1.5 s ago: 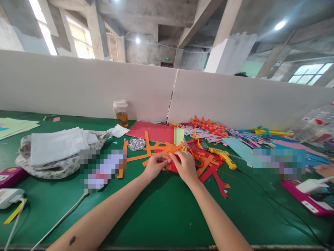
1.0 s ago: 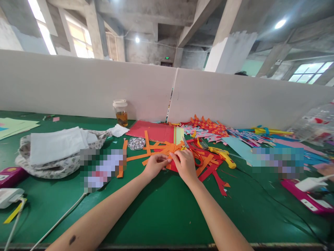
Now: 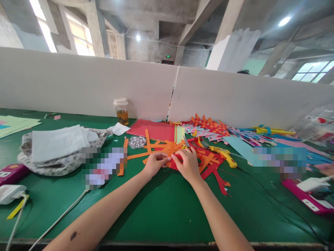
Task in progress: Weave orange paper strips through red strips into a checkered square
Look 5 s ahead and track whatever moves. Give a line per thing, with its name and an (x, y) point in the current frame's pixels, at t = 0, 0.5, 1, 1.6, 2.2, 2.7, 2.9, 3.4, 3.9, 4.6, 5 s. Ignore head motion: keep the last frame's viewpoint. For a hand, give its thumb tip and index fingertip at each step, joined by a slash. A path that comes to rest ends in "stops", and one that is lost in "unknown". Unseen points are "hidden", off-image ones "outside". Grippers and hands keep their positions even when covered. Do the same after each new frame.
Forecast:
left hand: (173, 158)/(169, 159) (173, 158)/(169, 158) (176, 163)/(172, 164) (176, 163)/(173, 164) (175, 161)/(172, 161) (173, 160)/(169, 158) (173, 160)/(169, 158) (173, 160)/(170, 159) stops

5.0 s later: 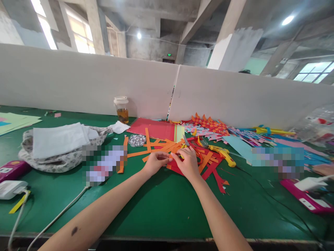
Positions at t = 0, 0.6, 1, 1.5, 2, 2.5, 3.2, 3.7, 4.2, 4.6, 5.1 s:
right hand: (173, 153)/(175, 157) (173, 153)/(175, 157) (173, 153)/(175, 156) (173, 153)/(176, 157) (173, 153)/(175, 157) (173, 153)/(175, 156) (175, 151)/(176, 155) (176, 152)/(174, 153) (179, 150)/(178, 151) (173, 151)/(176, 154) (172, 153)/(175, 155)

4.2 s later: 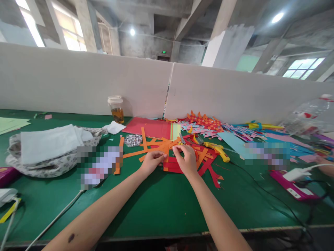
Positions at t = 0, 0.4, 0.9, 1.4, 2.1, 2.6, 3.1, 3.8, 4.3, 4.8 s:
yellow-handled scissors: (183, 142) (183, 142) (183, 142) (183, 143) (198, 139) (170, 150) (167, 152) stops
small folded orange paper piece: (166, 155) (167, 155) (166, 154) (164, 154) (161, 151) (158, 146) stops
left hand: (168, 155)/(166, 157) (170, 157)/(168, 159) (169, 156)/(169, 157) (167, 154)/(166, 154) (164, 151)/(163, 152) (160, 147)/(158, 148) (155, 143)/(155, 145) (157, 145)/(157, 147) stops
right hand: (175, 148)/(174, 150) (169, 150)/(172, 152) (168, 151)/(171, 154) (186, 152)/(188, 149) (188, 142)/(201, 140) (169, 156)/(174, 148) (166, 158)/(173, 148) stops

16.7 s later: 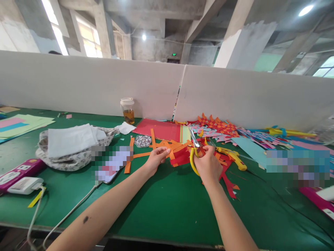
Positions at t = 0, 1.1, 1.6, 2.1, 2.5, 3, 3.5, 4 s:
yellow-handled scissors: (197, 146) (185, 150) (178, 155) stops
right hand: (194, 150)/(204, 149) (182, 156)/(190, 147) (179, 162)/(182, 153) (179, 162)/(183, 154) (177, 161)/(182, 153) stops

